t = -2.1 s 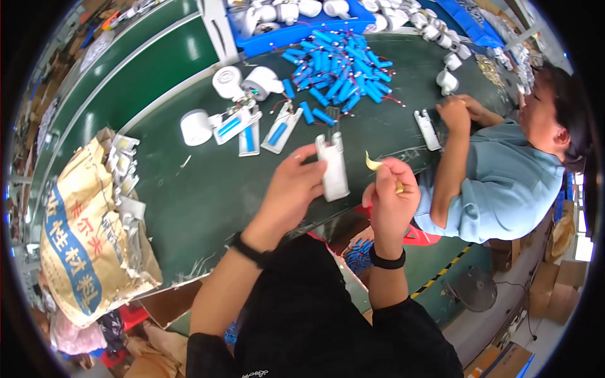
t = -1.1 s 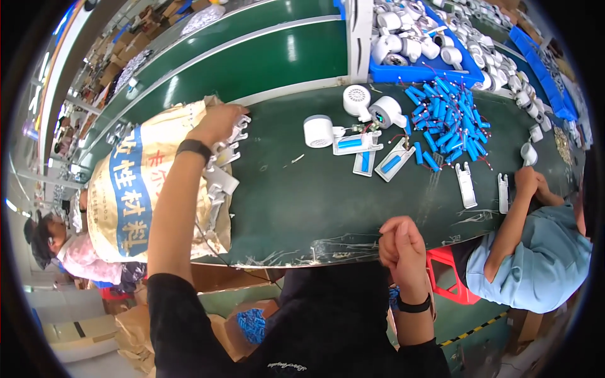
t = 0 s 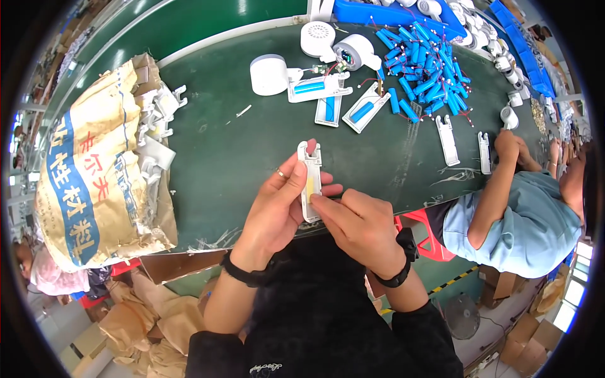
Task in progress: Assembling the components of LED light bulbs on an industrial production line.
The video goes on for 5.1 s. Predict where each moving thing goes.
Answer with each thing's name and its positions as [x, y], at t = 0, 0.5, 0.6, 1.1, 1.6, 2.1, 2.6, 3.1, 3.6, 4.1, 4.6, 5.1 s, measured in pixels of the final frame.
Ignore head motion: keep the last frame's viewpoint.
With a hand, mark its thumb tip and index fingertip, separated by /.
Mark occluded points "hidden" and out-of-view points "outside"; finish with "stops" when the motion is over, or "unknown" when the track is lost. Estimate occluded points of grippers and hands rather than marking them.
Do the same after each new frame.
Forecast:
white plastic handle shell: [310, 181] [324, 178] [327, 178] [365, 176] [445, 143] stops
white plastic handle shell: hidden hidden hidden hidden hidden hidden hidden [164, 103] [211, 128] [296, 195] [291, 201] [298, 202]
bunch of yellow tape backing strips: hidden hidden hidden [402, 198] [452, 222] hidden hidden hidden hidden hidden hidden hidden
left hand: [295, 162]/[310, 146] [315, 159]/[330, 146] [317, 157]/[332, 146] [355, 156]/[368, 150] [430, 136]/[415, 117] [427, 184]/[439, 147] [422, 183]/[428, 129] [160, 127]/[154, 103] [186, 159]/[222, 130] [284, 206]/[274, 154] [276, 203]/[284, 165] [284, 202]/[291, 170]
right hand: [325, 208]/[317, 199] [335, 212]/[326, 202] [338, 211]/[330, 200] [376, 186]/[378, 179] [467, 208]/[454, 219] [459, 208]/[444, 228] [439, 224]/[424, 227] [323, 184]/[315, 194] [311, 179]/[297, 178] [313, 219]/[307, 219] [314, 230]/[300, 222] [311, 232]/[299, 223]

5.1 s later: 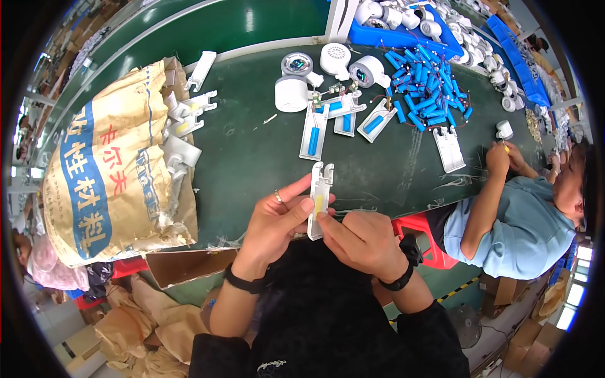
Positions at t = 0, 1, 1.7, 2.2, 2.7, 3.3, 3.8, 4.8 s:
white plastic handle shell: [320, 200] [360, 202] [427, 152] [456, 145] stops
white plastic handle shell: [200, 71] [200, 71] [200, 71] [200, 71] [202, 65] [257, 107] [251, 173] [281, 204]
bunch of yellow tape backing strips: hidden hidden [441, 213] [420, 215] [393, 218] hidden hidden hidden
left hand: [308, 200]/[313, 173] [356, 197]/[357, 176] [429, 171]/[406, 141] [456, 169]/[449, 143] [210, 76]/[197, 61] [256, 98]/[242, 80] [264, 163]/[269, 152] [276, 195]/[282, 167]
right hand: [331, 228]/[322, 218] [394, 192]/[396, 185] [434, 211]/[440, 207] [456, 230]/[449, 236] [407, 184]/[398, 213] [363, 190]/[347, 211] [336, 198]/[333, 223] [301, 228]/[291, 224]

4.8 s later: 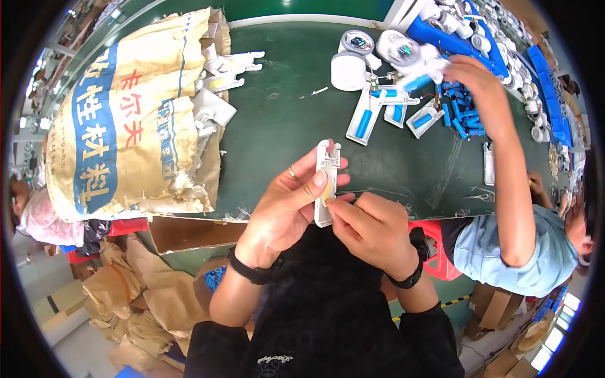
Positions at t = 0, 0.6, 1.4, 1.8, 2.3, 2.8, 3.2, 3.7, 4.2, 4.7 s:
white plastic handle shell: [326, 182] [379, 182] [484, 163] stops
round white head with wired battery shell: [348, 72] [348, 72] [348, 72] [348, 72] [348, 72] [348, 72] [348, 72] [331, 75] [303, 59] [299, 61]
round white head with wired battery shell: hidden [396, 66] [396, 66] [396, 66] [396, 66] [396, 66] [396, 66] [384, 72] [388, 98] [397, 89]
left hand: [323, 171]/[328, 143] [375, 162]/[383, 150] [281, 237]/[281, 222] [226, 238]/[221, 223] [212, 228]/[205, 218] [235, 91]/[246, 47] [243, 107]/[264, 88] [342, 89]/[302, 52] [294, 80]/[296, 43] [327, 103]/[315, 93]
right hand: [339, 213]/[332, 206] [395, 192]/[397, 187] [305, 269]/[306, 260] [234, 188]/[231, 194] [238, 206]/[238, 202] [287, 267]/[265, 248] [392, 167]/[386, 148] [390, 91]/[410, 70] [410, 108]/[415, 97] [370, 99]/[368, 80]

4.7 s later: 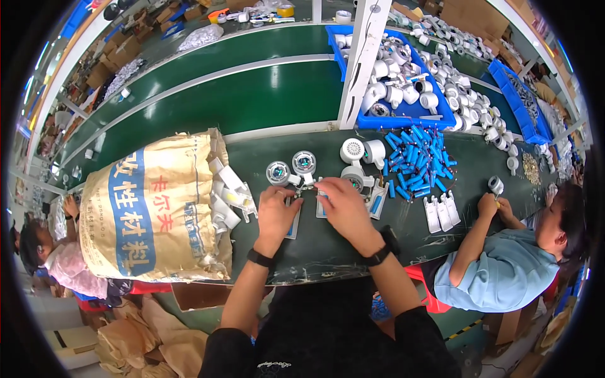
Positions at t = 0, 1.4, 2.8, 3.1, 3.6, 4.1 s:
round white head with wired battery shell: [277, 173] [272, 176] [261, 178] [260, 179] [260, 182] [257, 139]
round white head with wired battery shell: [303, 163] [305, 167] [299, 167] [299, 167] [300, 170] [292, 134]
left hand: [300, 201]/[291, 194] [297, 198]/[293, 190] [293, 196]/[293, 189] [294, 195]/[293, 188] [294, 198]/[293, 190] [286, 153]/[278, 149]
right hand: [325, 198]/[322, 186] [313, 195]/[310, 187] [310, 197]/[313, 192] [310, 197]/[312, 192] [309, 197]/[313, 193] [288, 153]/[305, 138]

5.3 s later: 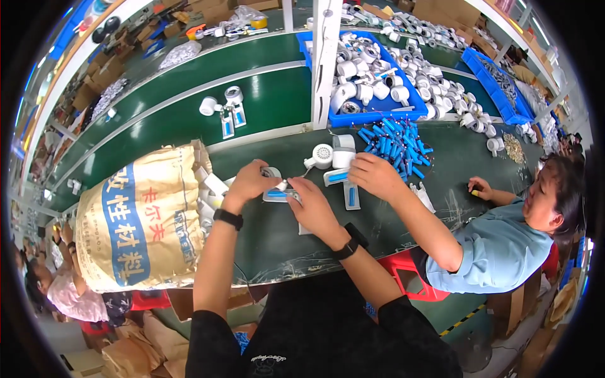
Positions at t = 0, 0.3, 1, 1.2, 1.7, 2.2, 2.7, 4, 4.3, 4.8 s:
round white head with wired battery shell: [271, 177] [262, 163] [258, 158] [261, 156] [263, 156] [258, 154] [254, 155] [257, 152] stops
left hand: [280, 181]/[264, 166] [266, 160]/[249, 153] [283, 179]/[278, 185] [279, 181]/[277, 178] [286, 181]/[288, 178] stops
right hand: [294, 198]/[294, 184] [321, 199]/[319, 188] [292, 177]/[290, 174] [296, 172]/[296, 168] stops

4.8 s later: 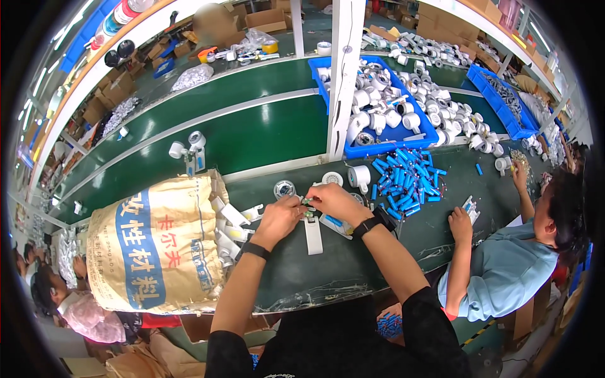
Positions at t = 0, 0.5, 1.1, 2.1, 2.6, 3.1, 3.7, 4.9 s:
white plastic handle shell: hidden hidden hidden [294, 240] [306, 246] [372, 255] [439, 223] [439, 223]
white plastic handle shell: hidden hidden [252, 214] [252, 214] [252, 214] [252, 214] [244, 218] [311, 245]
round white head with wired battery shell: [285, 191] [257, 145] [236, 140] stops
white grille head with wired battery shell: [332, 180] [287, 152] [261, 143] stops
yellow tape backing strip: hidden hidden hidden [291, 244] [305, 251] [401, 230] hidden hidden
left hand: [301, 216]/[305, 211] [259, 175]/[260, 171] [270, 164]/[273, 155] [278, 233]/[288, 219] [294, 240]/[301, 225] [362, 248]/[366, 240] [273, 223]/[271, 209] [302, 239]/[310, 227]
right hand: [311, 203]/[310, 197] [262, 169]/[260, 161] [352, 184]/[355, 170] [309, 254]/[305, 246] [317, 264]/[314, 259] [406, 238]/[409, 235] [380, 266]/[378, 261] [322, 263]/[315, 258]

